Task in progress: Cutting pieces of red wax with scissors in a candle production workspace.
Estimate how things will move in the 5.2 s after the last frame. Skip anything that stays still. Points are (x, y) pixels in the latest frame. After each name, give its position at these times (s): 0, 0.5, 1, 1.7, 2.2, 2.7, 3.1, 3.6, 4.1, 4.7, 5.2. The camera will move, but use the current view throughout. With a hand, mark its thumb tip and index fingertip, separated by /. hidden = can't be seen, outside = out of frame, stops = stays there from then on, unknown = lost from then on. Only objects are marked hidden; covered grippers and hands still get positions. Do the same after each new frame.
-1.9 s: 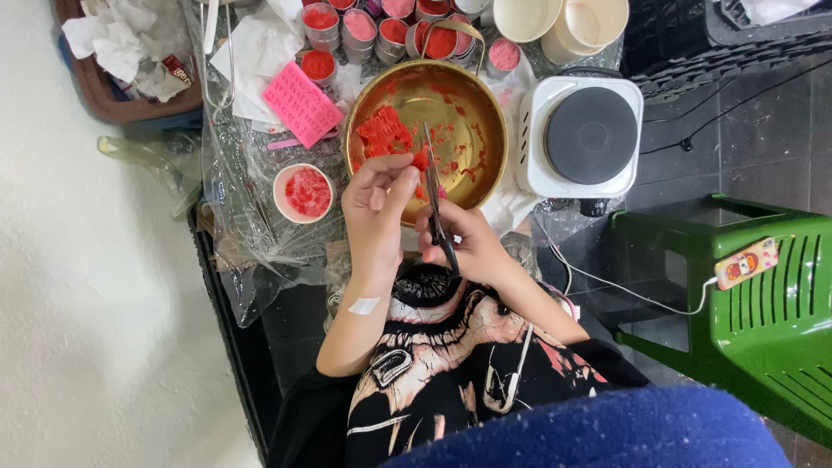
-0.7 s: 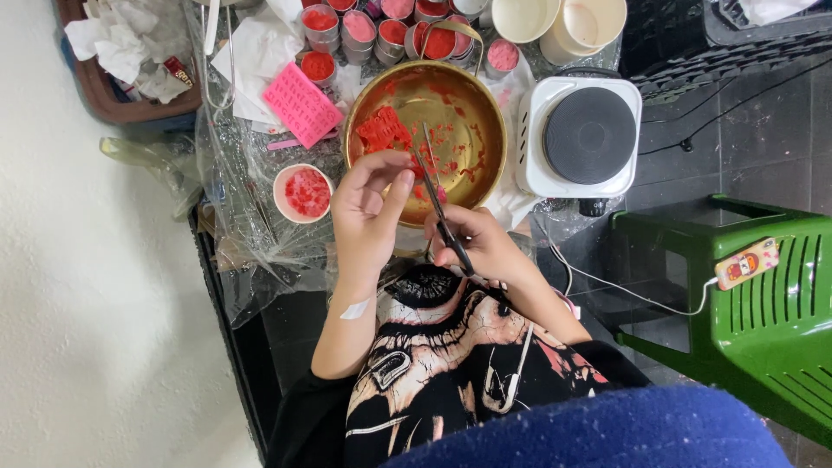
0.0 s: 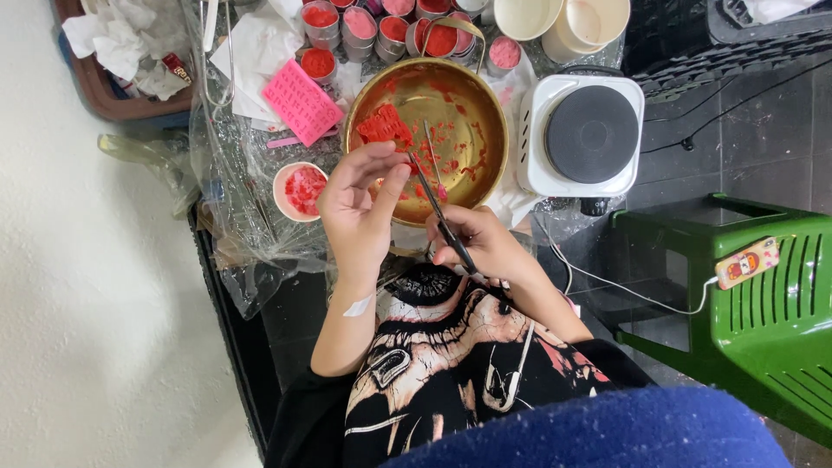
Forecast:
black-handled scissors: (441, 218) (447, 219) (465, 202) (466, 215) (480, 204) (472, 208) (455, 222) (457, 220) (456, 222) (456, 217) (456, 215)
red wax sheet: (383, 127) (383, 127) (383, 127) (383, 127) (383, 127) (402, 123) (421, 149) (446, 174) (454, 187) (447, 185) (443, 181)
small red wax piece: (412, 164) (409, 159) (295, 171) hidden hidden hidden hidden hidden hidden hidden hidden
left hand: (404, 173)/(389, 147) (404, 167)/(389, 145) (291, 174)/(280, 163) (433, 146)/(430, 120) (396, 133)/(384, 106) (400, 143)/(378, 136) (399, 148)/(369, 110) (420, 171)/(413, 138) (437, 174)/(420, 155) (435, 171)/(420, 150) (433, 171)/(414, 138)
right hand: (434, 262)/(437, 239) (438, 257)/(442, 238) (488, 209)/(447, 230) (492, 235)/(454, 247) (499, 218)/(461, 231) (484, 223)/(452, 231) (462, 260)/(444, 249) (453, 263)/(444, 237) (455, 260)/(445, 247) (448, 259)/(450, 253) (444, 253)/(444, 234)

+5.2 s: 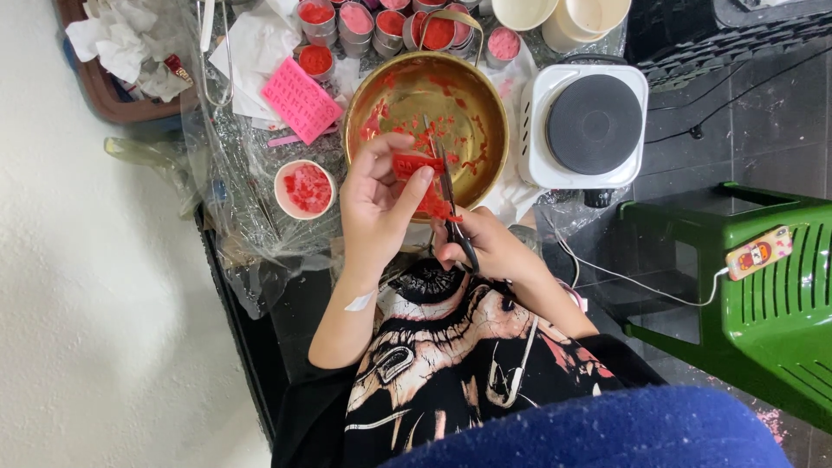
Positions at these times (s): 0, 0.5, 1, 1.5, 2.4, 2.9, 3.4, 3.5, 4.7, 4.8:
black-handled scissors: (452, 216) (452, 220) (453, 226) (455, 229) (475, 238) (476, 227) (464, 228) stops
red wax sheet: (424, 186) (393, 171) (384, 165) (380, 161) (410, 170) (428, 163) (413, 146) (413, 149) (415, 158) (418, 161)
left hand: (426, 173)/(407, 139) (412, 165)/(390, 125) (400, 158)/(377, 126) (400, 157)/(384, 134) (436, 195)/(432, 177) (449, 137)/(442, 89) (418, 189)/(403, 166) (415, 189)/(402, 168) (406, 198)/(404, 181) (405, 201)/(407, 183)
right hand: (439, 254)/(441, 235) (450, 262)/(454, 251) (457, 270)/(459, 261) (449, 269)/(462, 259) (488, 277)/(496, 272) (489, 267)/(491, 262) (459, 267)/(474, 252) (456, 267)/(471, 251) (473, 272)/(478, 260) (477, 275)/(482, 262)

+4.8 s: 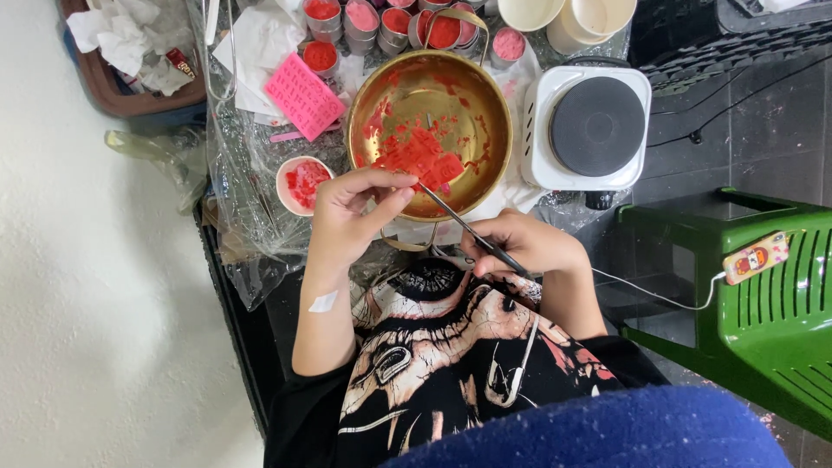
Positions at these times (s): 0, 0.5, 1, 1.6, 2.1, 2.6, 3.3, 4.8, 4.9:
black-handled scissors: (469, 229) (467, 229) (465, 230) (466, 231) (466, 228) (478, 205) (477, 200) (464, 218) (464, 218)
red wax sheet: (422, 159) (384, 139) (384, 139) (384, 139) (384, 139) (384, 139) (398, 137) stops
small red wax piece: hidden (413, 180) (416, 184) (418, 187) (417, 181) (299, 170) hidden hidden hidden
left hand: (409, 198)/(410, 180) (404, 187)/(409, 172) (410, 189)/(404, 168) (411, 193)/(406, 176) (411, 190)/(407, 173) (295, 172)/(286, 165) (395, 142)/(385, 144) (396, 153)/(374, 136) (396, 153)/(376, 137)
right hand: (479, 274)/(484, 261) (473, 272)/(477, 261) (470, 275)/(471, 258) (474, 274)/(476, 265) (468, 267)/(478, 256) (467, 237)/(478, 232) (463, 232)/(474, 228) (460, 256)/(467, 246) (460, 256)/(466, 246)

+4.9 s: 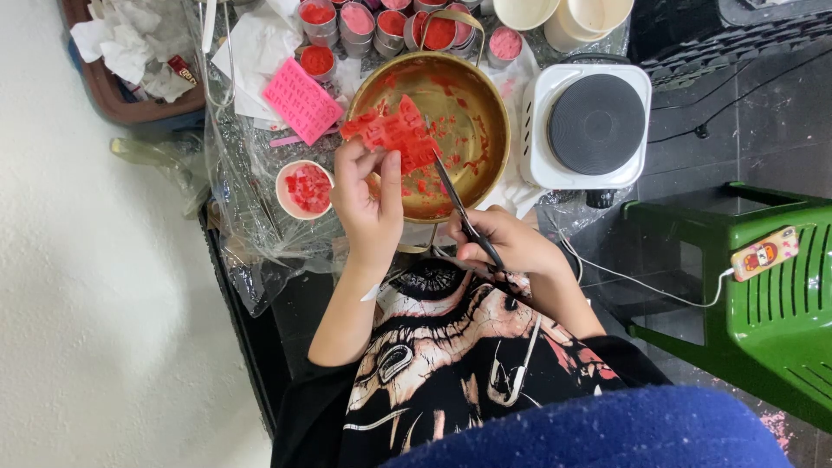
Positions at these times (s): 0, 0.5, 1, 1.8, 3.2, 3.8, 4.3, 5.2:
black-handled scissors: (464, 218) (468, 223) (471, 231) (474, 237) (480, 230) (480, 231) (482, 233) (488, 233)
red wax sheet: (394, 135) (398, 139) (409, 150) (432, 166) (451, 159) (447, 188) (450, 191) (402, 192)
left hand: (394, 155)/(374, 139) (394, 155)/(382, 140) (398, 163)/(384, 154) (421, 172)/(421, 161) (435, 186)/(419, 169) (423, 190)/(428, 163) (432, 196)/(432, 164) (438, 188)/(421, 172)
right hand: (461, 256)/(467, 246) (467, 261)/(474, 252) (479, 274)/(482, 260) (486, 282)/(488, 266) (486, 274)/(490, 257) (492, 280)/(489, 262) (490, 278)/(489, 262) (498, 279)/(499, 261)

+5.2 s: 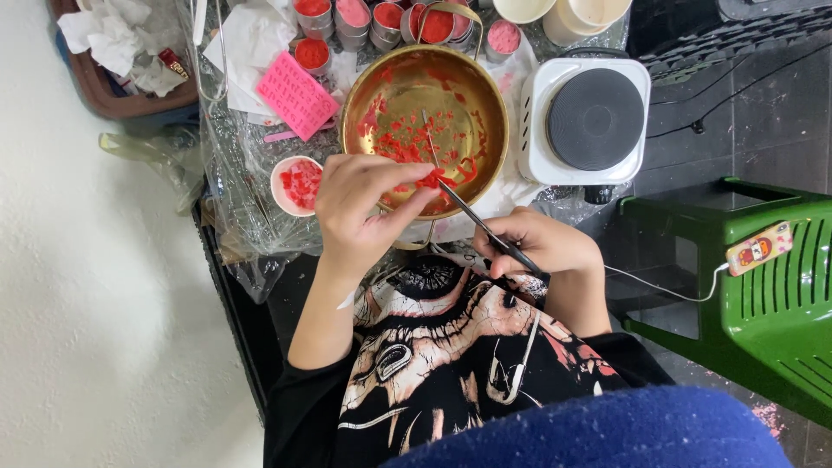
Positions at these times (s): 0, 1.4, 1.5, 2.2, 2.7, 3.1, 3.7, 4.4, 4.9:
small red wax piece: (432, 179) (429, 175) (428, 175) (431, 175) (416, 164) (416, 178) (422, 187) (421, 184) (424, 191)
left hand: (436, 185)/(419, 169) (430, 178)/(417, 168) (430, 176)/(416, 169) (429, 175)/(422, 172) (418, 168)/(412, 153) (411, 182)/(411, 166) (419, 189)/(424, 175) (415, 193)/(416, 174) (418, 195)/(423, 178)
right hand: (496, 276)/(496, 258) (484, 275)/(484, 256) (484, 275)/(483, 258) (476, 270)/(487, 254) (474, 260)/(482, 245) (479, 276)/(472, 257) (476, 276)/(473, 258) (477, 279)/(476, 255) (479, 284)/(479, 258)

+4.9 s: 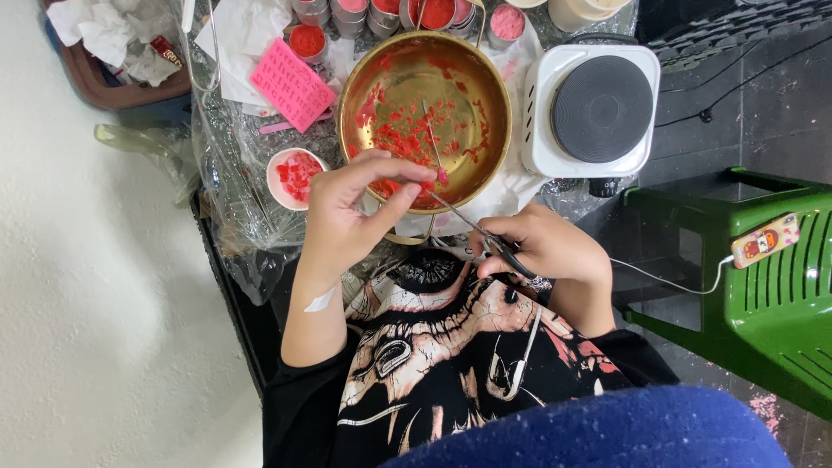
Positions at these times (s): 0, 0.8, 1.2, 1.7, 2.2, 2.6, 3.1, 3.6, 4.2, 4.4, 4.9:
black-handled scissors: (484, 231) (485, 230) (509, 237) (509, 237) (509, 238) (508, 238) (513, 220) (512, 143) (514, 148) stops
small red wax piece: (424, 186) (417, 187) (431, 199) (432, 200) (433, 200) (427, 201) (423, 186) (447, 177) stops
left hand: (417, 191)/(422, 173) (410, 187)/(407, 164) (427, 200)/(428, 160) (429, 200)/(430, 159) (423, 209)/(425, 173) (425, 198)/(424, 160) (418, 189)/(403, 129) (439, 184)/(416, 128) (444, 184)/(417, 132) (448, 187)/(424, 142) (443, 187)/(421, 143)
right hand: (480, 280)/(481, 254) (481, 275)/(481, 242) (544, 260)/(518, 231) (521, 272)/(517, 233) (513, 281)/(523, 253) (543, 261)/(516, 242) (513, 262)/(517, 228) (468, 180)/(463, 168) (468, 176)/(470, 179) stops

